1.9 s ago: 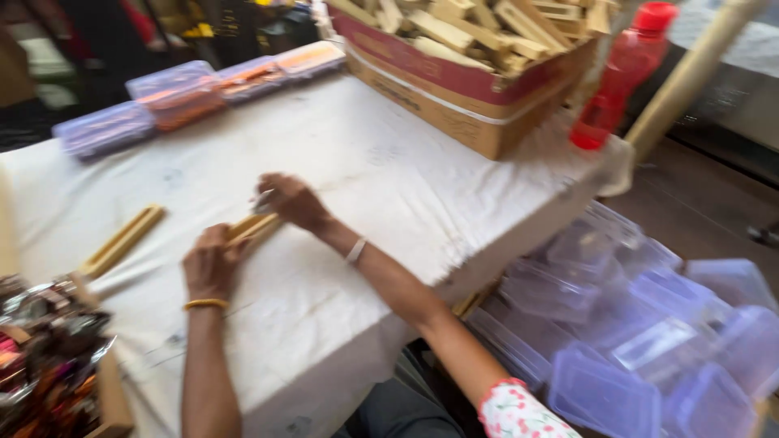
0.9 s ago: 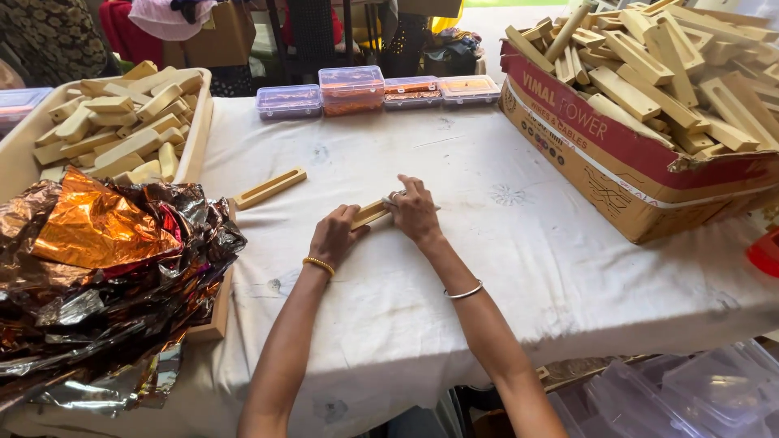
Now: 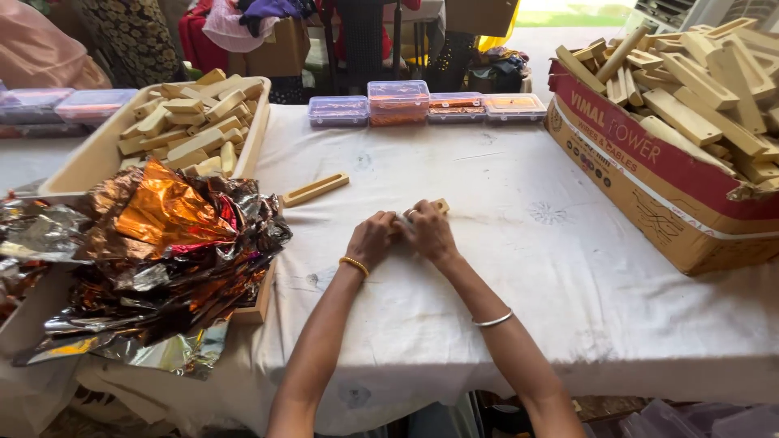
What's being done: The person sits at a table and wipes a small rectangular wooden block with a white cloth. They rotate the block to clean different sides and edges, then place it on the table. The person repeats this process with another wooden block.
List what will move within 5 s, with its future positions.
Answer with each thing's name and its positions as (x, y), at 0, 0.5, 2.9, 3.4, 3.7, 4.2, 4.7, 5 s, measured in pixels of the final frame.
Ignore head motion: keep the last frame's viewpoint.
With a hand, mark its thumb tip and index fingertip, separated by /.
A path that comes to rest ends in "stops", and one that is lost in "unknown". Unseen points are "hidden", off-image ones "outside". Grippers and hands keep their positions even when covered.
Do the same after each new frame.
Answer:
slotted wooden block: (416, 215) (405, 216) (457, 228) (457, 228) (457, 228) (457, 228) (413, 195) (407, 195)
small white cloth: (407, 219) (423, 206) (462, 252) (462, 252) (462, 252) (416, 212) (396, 213) (432, 196)
left hand: (402, 233)/(395, 220) (399, 232)/(392, 201) unknown
right hand: (397, 225)/(406, 217) (418, 206)/(427, 206) unknown

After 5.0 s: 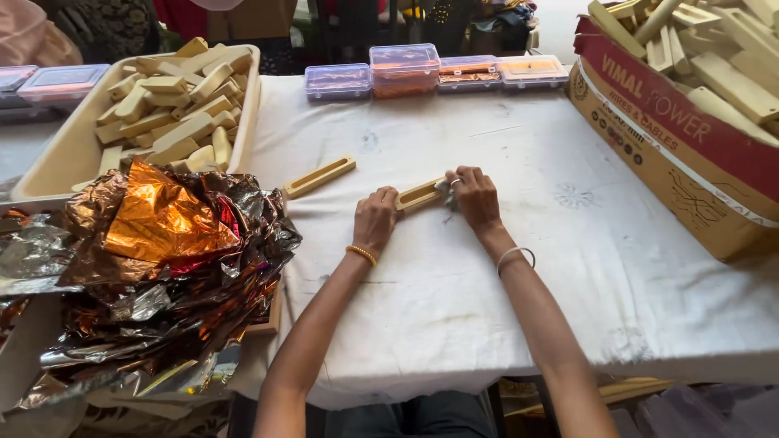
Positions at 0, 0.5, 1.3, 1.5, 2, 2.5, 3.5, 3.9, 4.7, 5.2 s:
small white cloth: (449, 192) (418, 198) (429, 190) (406, 196) (417, 197) (432, 187) (437, 196) (399, 203) (437, 189) (415, 209)
right hand: (455, 178)/(451, 175) (423, 200)/(421, 193) (421, 204)/(427, 188) (410, 216)/(408, 198) (408, 205)/(415, 191) (419, 198)/(425, 190) (432, 184)/(441, 182) (388, 215)/(398, 203) (421, 192)/(435, 187) (405, 203)/(409, 199)

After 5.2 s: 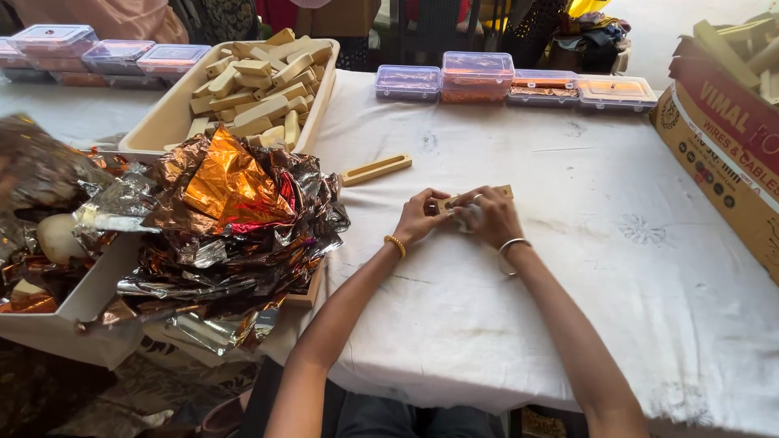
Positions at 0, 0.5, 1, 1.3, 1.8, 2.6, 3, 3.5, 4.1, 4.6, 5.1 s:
small white cloth: (466, 215) (454, 203) (494, 197) (444, 208) (496, 198) (446, 212) (487, 205) (471, 210) (475, 210) (478, 211) (492, 208)
left hand: (451, 215)/(446, 198) (449, 215)/(439, 181) (453, 219)/(451, 195) (450, 217)/(446, 200) (449, 215)/(449, 196) (445, 214)/(446, 201) (455, 213)/(456, 205) (463, 214)/(469, 203) (465, 220)/(469, 208) (460, 220)/(457, 215) (460, 218)/(459, 214)
right hand: (458, 208)/(462, 205) (461, 204)/(454, 193) (501, 198)/(494, 185) (453, 209)/(443, 194) (502, 200)/(495, 184) (456, 210)/(443, 194) (496, 192)/(491, 184) (461, 208)/(466, 214) (455, 222)/(454, 218) (482, 198)/(484, 192) (496, 193)/(496, 188)

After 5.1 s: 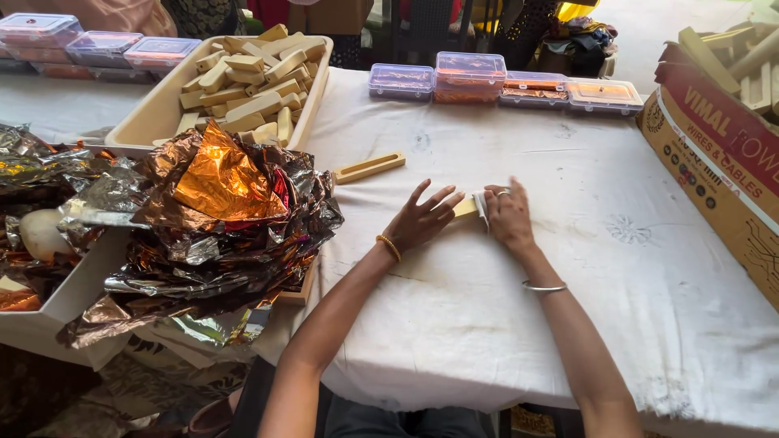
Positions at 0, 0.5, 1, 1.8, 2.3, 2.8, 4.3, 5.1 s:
small white cloth: (482, 208) (454, 215) (487, 213) (484, 213) (452, 205) (472, 204) (492, 208) (494, 198)
left hand: (451, 217)/(449, 214) (448, 213)/(454, 202) (448, 204)/(444, 206) (449, 207)/(442, 196) (452, 201)/(443, 192) (454, 199)/(444, 193) (448, 202)/(446, 189) (442, 194)/(445, 191)
right hand: (487, 193)/(486, 188) (443, 219)/(446, 203) (493, 195)/(489, 190) (489, 197)/(486, 189) (459, 201)/(454, 180) (469, 199)/(470, 183) (490, 207)/(492, 186) (501, 187)/(498, 183)

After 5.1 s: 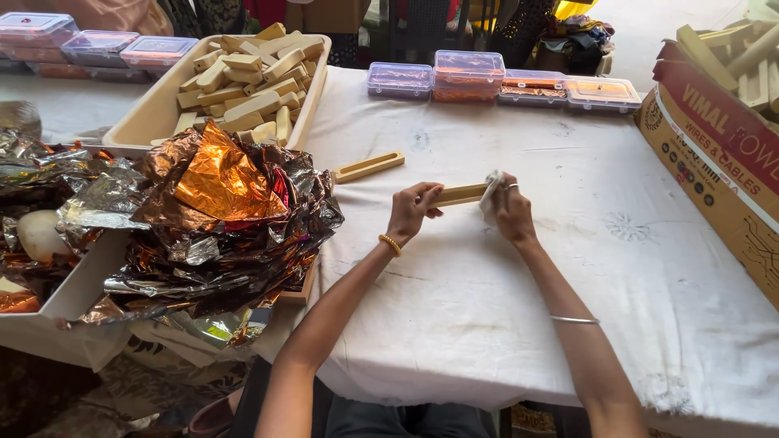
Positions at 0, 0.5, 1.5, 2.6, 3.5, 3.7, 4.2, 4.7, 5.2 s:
slotted wooden block: (465, 193) (475, 194) (474, 179) (496, 204) (466, 181) (484, 186) (474, 185) (489, 186) (492, 194)
small white cloth: (492, 193) (500, 195) (473, 188) (513, 194) (468, 204) (481, 203) (476, 206) (498, 190) (524, 185)
left hand: (440, 189)/(443, 186) (458, 205)/(456, 195) (462, 209)/(456, 209) (489, 240)/(474, 234) (465, 221)/(451, 212) (467, 224)/(453, 215) (470, 225)/(459, 210) (465, 223)/(452, 218) (470, 229)/(457, 227)
right hand: (499, 182)/(496, 179) (516, 177)/(507, 177) (476, 188)/(465, 193) (522, 176)/(515, 169) (466, 210)/(459, 192) (491, 192)/(478, 186) (483, 195)/(471, 201) (505, 191)/(499, 185) (522, 181)/(524, 178)

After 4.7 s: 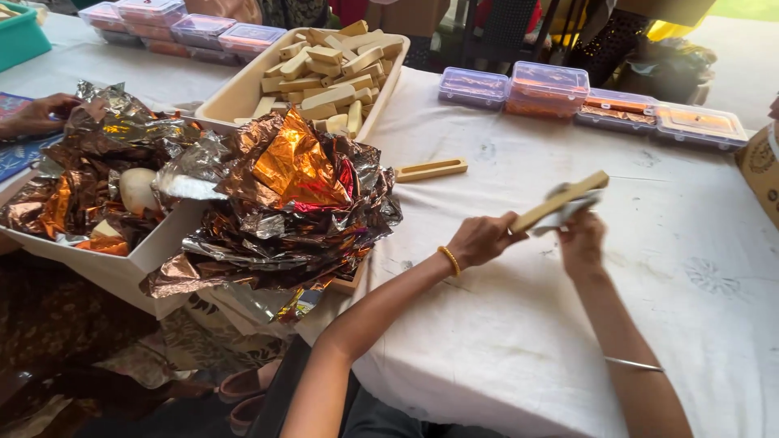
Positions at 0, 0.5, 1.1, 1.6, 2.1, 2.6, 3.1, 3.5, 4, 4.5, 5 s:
slotted wooden block: (557, 203) (560, 212) (556, 212) (547, 201) (533, 196) (556, 204) (563, 217) (547, 182) (565, 214) (549, 204) (538, 193)
small white cloth: (565, 209) (596, 208) (589, 209) (543, 217) (531, 216) (563, 212) (594, 214) (532, 202) (606, 206) (553, 218) (527, 222)
left hand: (524, 237)/(512, 230) (529, 244)/(515, 240) (523, 242)/(511, 242) (519, 235)/(508, 238) (523, 236)/(508, 232) (530, 244)/(510, 242) (533, 249)/(514, 249) (508, 219)/(505, 216) (534, 247)/(521, 248) (529, 246)/(513, 245) (514, 236)/(505, 235)
right hand: (573, 211)/(567, 205) (595, 203)/(597, 201) (592, 203)/(587, 205) (551, 209)/(545, 207) (541, 207)/(528, 210) (569, 204)/(556, 206) (596, 205)/(590, 207) (539, 209)/(526, 204) (603, 199)/(587, 187) (569, 201)/(542, 200) (532, 213)/(521, 214)

